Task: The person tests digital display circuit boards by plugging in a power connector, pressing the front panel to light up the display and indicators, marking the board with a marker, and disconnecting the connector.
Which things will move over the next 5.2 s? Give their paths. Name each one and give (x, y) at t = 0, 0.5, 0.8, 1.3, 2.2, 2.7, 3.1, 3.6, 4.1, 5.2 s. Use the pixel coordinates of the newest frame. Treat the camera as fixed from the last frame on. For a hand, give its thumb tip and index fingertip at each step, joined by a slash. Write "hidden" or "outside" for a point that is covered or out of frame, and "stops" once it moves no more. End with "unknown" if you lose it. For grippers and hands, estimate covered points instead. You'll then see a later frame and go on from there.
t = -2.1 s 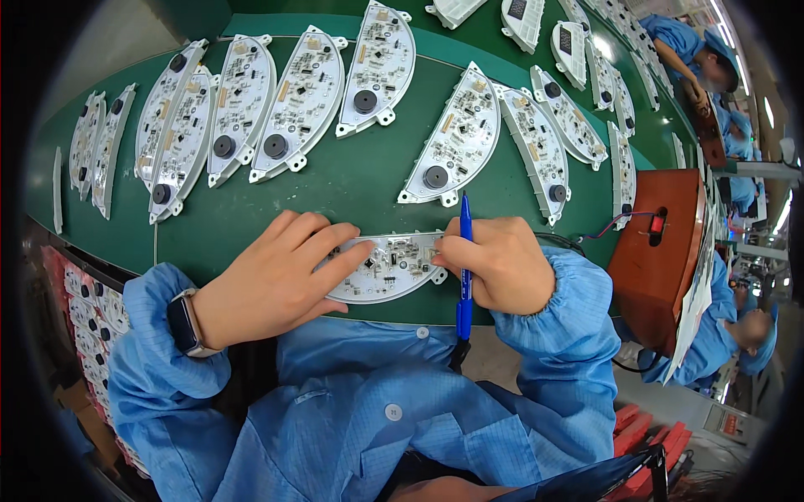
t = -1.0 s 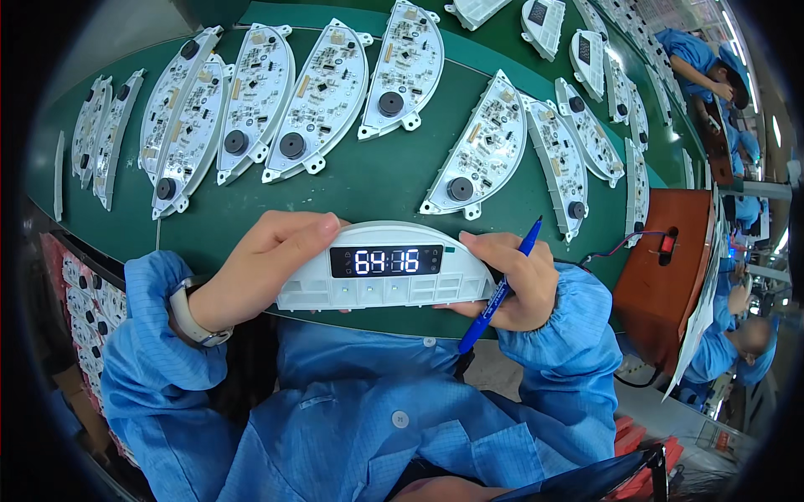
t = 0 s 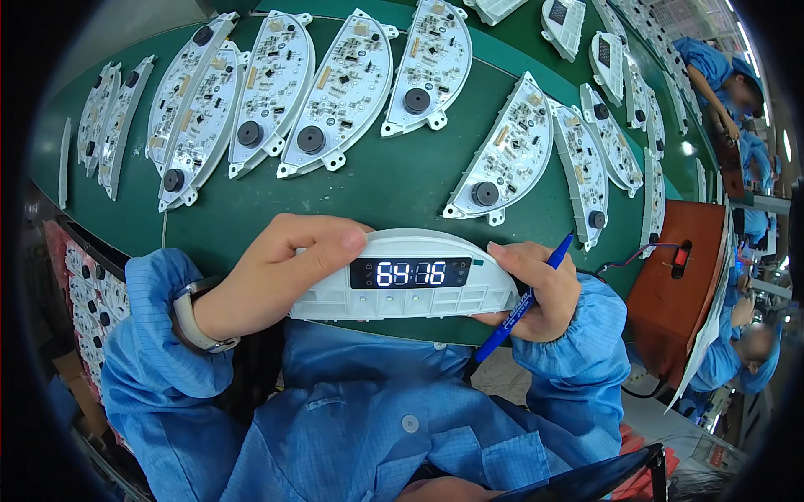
right hand: (470, 308)/(491, 244) (471, 305)/(492, 246) (472, 304)/(495, 244) (470, 307)/(493, 246) (468, 301)/(488, 244) (468, 300)/(488, 245) (465, 298)/(487, 248) (465, 298)/(487, 228) (461, 305)/(487, 245) (470, 308)/(486, 243)

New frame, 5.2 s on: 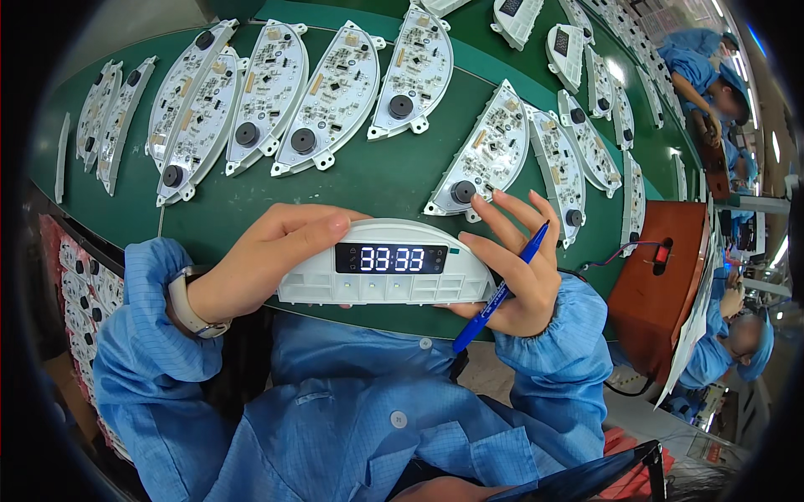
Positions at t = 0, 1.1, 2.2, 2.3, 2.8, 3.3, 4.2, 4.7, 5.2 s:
white semicircular display circuit board: (389, 262) (389, 262) (386, 255) (387, 254) (385, 253) (383, 253) (376, 253) (380, 257) (389, 270)
left hand: (343, 219)/(368, 233) (344, 219)/(370, 230) (338, 210)/(367, 224) (343, 211)/(371, 224) (347, 201)/(374, 226) (339, 208)/(365, 221) (329, 203)/(360, 213) (333, 214)/(362, 216) (339, 318)/(386, 243)
right hand: (451, 301)/(465, 238) (450, 298)/(465, 238) (446, 289)/(464, 234) stops

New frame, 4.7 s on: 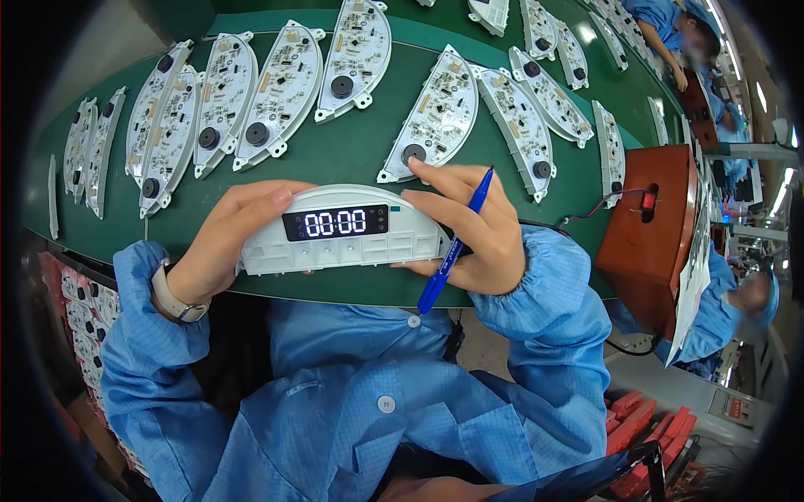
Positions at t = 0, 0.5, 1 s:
white semicircular display circuit board: (339, 230) (352, 243) (361, 242)
blue marker pen: (455, 241) (456, 242) (504, 230)
white power connector with cable: hidden (410, 235) (455, 220)
left hand: (287, 194)/(321, 195) (313, 297)/(345, 216) (326, 292)/(347, 213)
right hand: (410, 257)/(414, 195) (417, 253)/(423, 225) (472, 218)/(512, 215)

